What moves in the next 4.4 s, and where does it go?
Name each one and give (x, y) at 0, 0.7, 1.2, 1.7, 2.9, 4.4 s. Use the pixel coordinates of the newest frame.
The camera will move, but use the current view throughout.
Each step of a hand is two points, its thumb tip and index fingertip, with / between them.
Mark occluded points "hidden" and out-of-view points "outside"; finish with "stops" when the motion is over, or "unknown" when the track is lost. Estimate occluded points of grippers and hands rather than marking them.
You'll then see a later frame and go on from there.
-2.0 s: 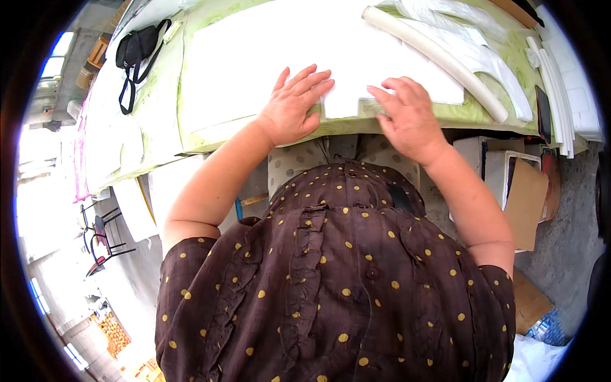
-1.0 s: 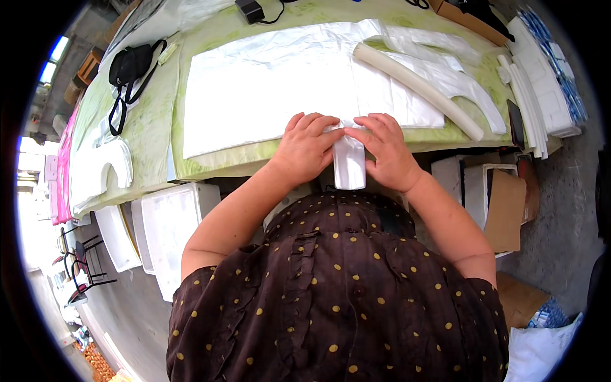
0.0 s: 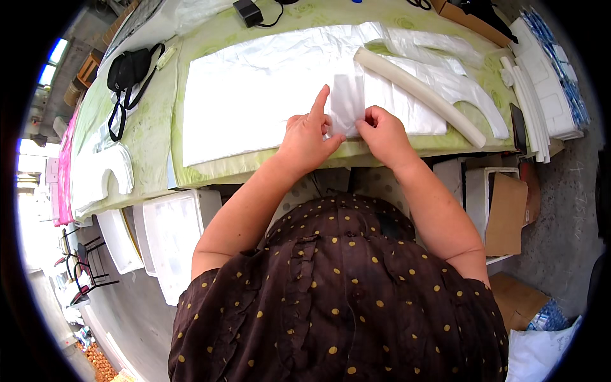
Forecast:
small folded white plastic bag: (347, 109) (352, 163) (346, 156) (340, 111) (342, 153) (341, 114)
left hand: (340, 139)/(323, 91) (340, 148)/(344, 98) (325, 153)/(333, 147) (326, 140)/(311, 98) (329, 163)/(344, 130) (325, 124)/(321, 107)
right hand: (358, 121)/(360, 122) (358, 153)/(349, 142) (355, 153)/(352, 146) (349, 123)/(352, 122) (357, 162)/(358, 151) (355, 124)/(362, 126)

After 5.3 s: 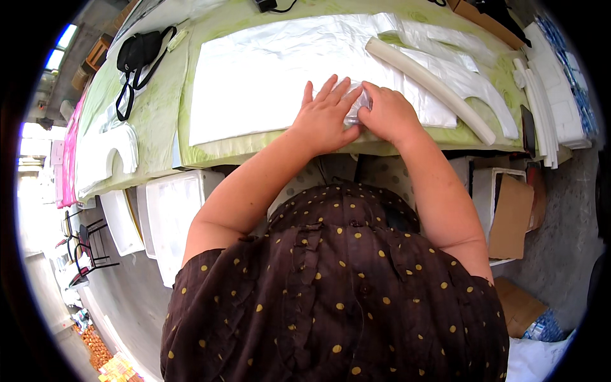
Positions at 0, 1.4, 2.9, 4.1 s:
small folded white plastic bag: (357, 105) (316, 159) hidden hidden
long cream roller tube: (434, 85) (434, 85) (434, 85) (389, 92)
left hand: (352, 123)/(355, 87) (305, 165)/(305, 152) (210, 272)/(207, 270) (236, 64)/(213, 56)
right hand: (366, 108)/(366, 87) (330, 162)/(327, 140) (377, 148)/(373, 137) (391, 131)/(398, 104)

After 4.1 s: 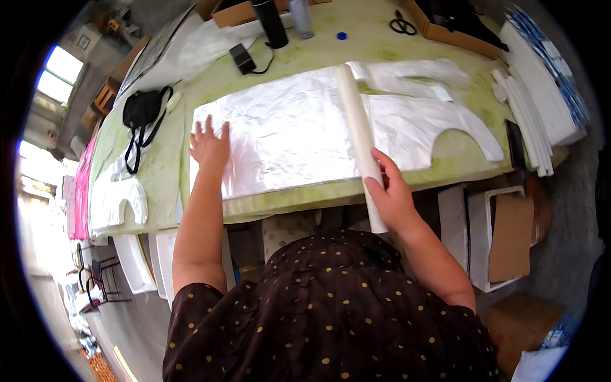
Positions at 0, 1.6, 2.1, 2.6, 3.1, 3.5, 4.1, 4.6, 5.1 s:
long cream roller tube: (362, 145) (347, 146) (333, 148) stops
flat white plastic bag with handles: (329, 129) (319, 134) (303, 131) (303, 131) (339, 125) (339, 117) (342, 115) (346, 129) (317, 133)
left hand: (228, 124)/(208, 116) (187, 158)/(172, 142) (333, 169)/(338, 145) (385, 162)/(383, 149) (381, 142)/(378, 143) (379, 145)/(375, 139) (433, 106)/(425, 108) (248, 96)/(245, 93) (250, 135)/(243, 120)
right hand: (368, 181)/(375, 153) (349, 181)/(357, 152) (343, 186)/(347, 155) (399, 179)/(395, 168) (405, 185)/(403, 171) (437, 115)/(452, 98) (417, 126)/(423, 99) (452, 116)/(471, 106) (449, 127)/(462, 111)

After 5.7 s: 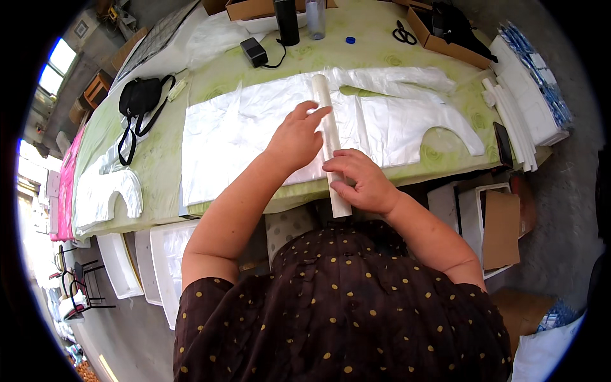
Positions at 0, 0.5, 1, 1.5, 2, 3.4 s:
long cream roller tube: (331, 143) (315, 149) (299, 150) (299, 149) (294, 150) (191, 149)
flat white plastic bag with handles: (339, 122) (339, 122) (324, 138) (318, 129) (299, 127) (299, 127)
left hand: (321, 139)/(328, 113) (319, 157)/(319, 138) (300, 167)/(299, 141) (295, 164)/(300, 144) (276, 175)/(274, 164) (211, 163)/(184, 148)
right hand: (337, 183)/(329, 169) (326, 125)/(320, 105) (455, 91)/(469, 87) (338, 110)/(340, 92) (279, 172)/(274, 161) (335, 215)/(330, 210)

